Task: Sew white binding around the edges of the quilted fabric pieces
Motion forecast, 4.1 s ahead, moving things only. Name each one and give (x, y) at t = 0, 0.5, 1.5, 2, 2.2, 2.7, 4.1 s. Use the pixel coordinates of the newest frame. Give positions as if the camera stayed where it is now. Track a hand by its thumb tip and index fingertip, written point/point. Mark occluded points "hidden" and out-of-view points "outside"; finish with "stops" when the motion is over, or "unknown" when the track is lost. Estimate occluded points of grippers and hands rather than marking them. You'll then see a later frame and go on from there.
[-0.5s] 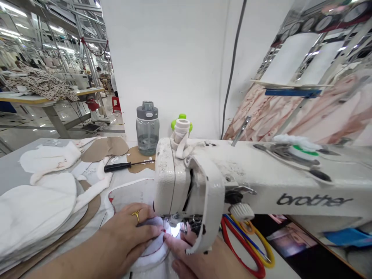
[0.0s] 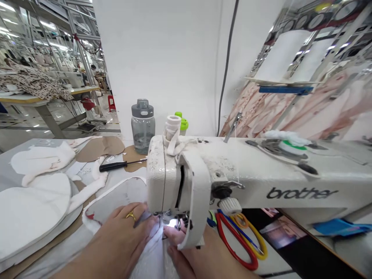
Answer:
grey template with black underside: (125, 211) (122, 216) (123, 231) (123, 230) (126, 229) (125, 217) (121, 220)
white layered fabric piece: (125, 217) (123, 221) (122, 235) (123, 235) (126, 234) (126, 221) (122, 224)
left hand: (144, 234)/(157, 222) (141, 241)/(157, 224) (138, 259)/(157, 230) (147, 245)/(154, 224) (145, 254)/(158, 232) (145, 250)/(161, 243) (145, 237)/(156, 231)
right hand: (171, 246)/(174, 250) (170, 246)/(168, 245) (171, 254)/(174, 256) (167, 258)/(167, 249) (169, 252)/(171, 252) (170, 252)/(174, 249) (166, 256)/(164, 238)

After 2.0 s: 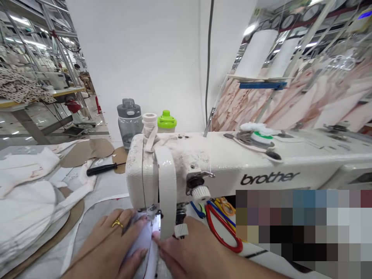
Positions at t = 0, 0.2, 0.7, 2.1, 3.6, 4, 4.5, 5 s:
grey template with black underside: (113, 232) (115, 231) (114, 219) (110, 223) (135, 251) (137, 250) (132, 242) (131, 234)
white layered fabric piece: (113, 237) (115, 236) (116, 223) (112, 227) (132, 253) (134, 251) (131, 246) (130, 238)
left hand: (138, 244)/(145, 223) (135, 253)/(148, 230) (135, 249)/(151, 240) (135, 236)/(147, 229) (146, 247)/(149, 224) (149, 239)/(148, 222) (138, 267)/(150, 234) (127, 273)/(148, 233)
right hand: (159, 254)/(160, 246) (160, 248)/(163, 248) (161, 248)/(165, 245) (158, 253)/(155, 235) (167, 239)/(169, 238) (170, 230)/(169, 234) (167, 240)/(169, 240) (168, 237)/(167, 236)

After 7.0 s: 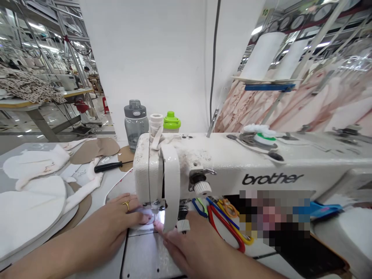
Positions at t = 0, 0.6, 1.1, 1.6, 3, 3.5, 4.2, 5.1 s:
grey template with black underside: (131, 200) (127, 198) (113, 214) (112, 227) (119, 227) (119, 215) (118, 219) (110, 229)
white layered fabric piece: (131, 201) (126, 200) (113, 218) (111, 229) (118, 230) (118, 219) (118, 223) (110, 231)
left hand: (133, 218)/(154, 220) (137, 240)/(150, 224) (147, 252)/(149, 228) (138, 243)/(151, 228) (143, 228)/(149, 214) (141, 226)/(153, 227) (139, 227)/(150, 221) (133, 230)/(150, 220)
right hand: (167, 239)/(160, 232) (163, 245)/(163, 239) (164, 240)/(165, 240) (162, 253)/(157, 239) (163, 249)/(159, 242) (165, 245)/(160, 235) (164, 242)/(171, 247) (163, 243)/(165, 242)

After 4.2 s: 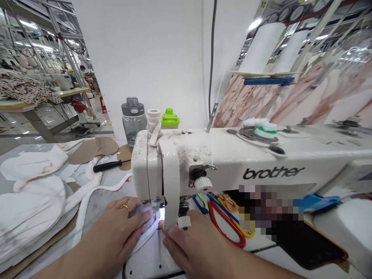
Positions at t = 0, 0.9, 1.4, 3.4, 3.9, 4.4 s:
grey template with black underside: (119, 217) (112, 227) (122, 237) outside hidden hidden
white layered fabric piece: (119, 221) (112, 230) (123, 239) outside outside outside
left hand: (140, 224)/(152, 218) (135, 228)/(151, 218) (139, 237)/(149, 220) unknown
right hand: (165, 239)/(173, 243) (164, 240)/(166, 239) (167, 237)/(168, 235) outside outside outside

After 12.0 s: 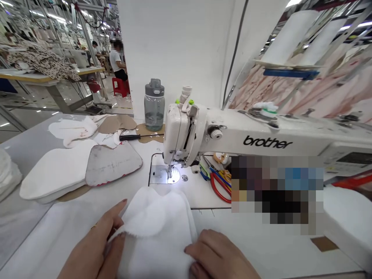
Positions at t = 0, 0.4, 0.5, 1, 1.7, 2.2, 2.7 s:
white scalloped fabric piece: hidden (160, 234) (160, 234) (159, 227) (159, 227) (156, 236) (151, 240)

